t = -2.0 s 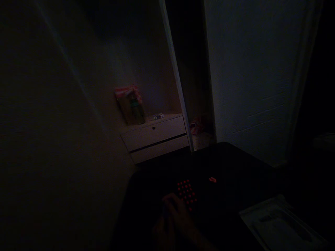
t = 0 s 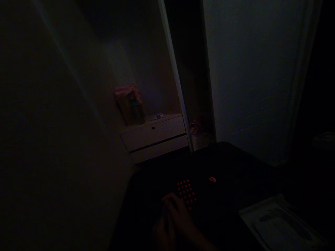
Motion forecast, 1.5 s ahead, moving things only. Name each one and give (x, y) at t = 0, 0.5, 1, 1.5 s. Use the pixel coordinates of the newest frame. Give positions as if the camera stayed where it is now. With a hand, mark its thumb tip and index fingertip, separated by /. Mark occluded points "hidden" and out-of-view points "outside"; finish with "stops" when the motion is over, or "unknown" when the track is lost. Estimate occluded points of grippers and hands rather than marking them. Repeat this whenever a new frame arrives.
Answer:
left hand: (169, 214)/(170, 218) (168, 214)/(169, 215) stops

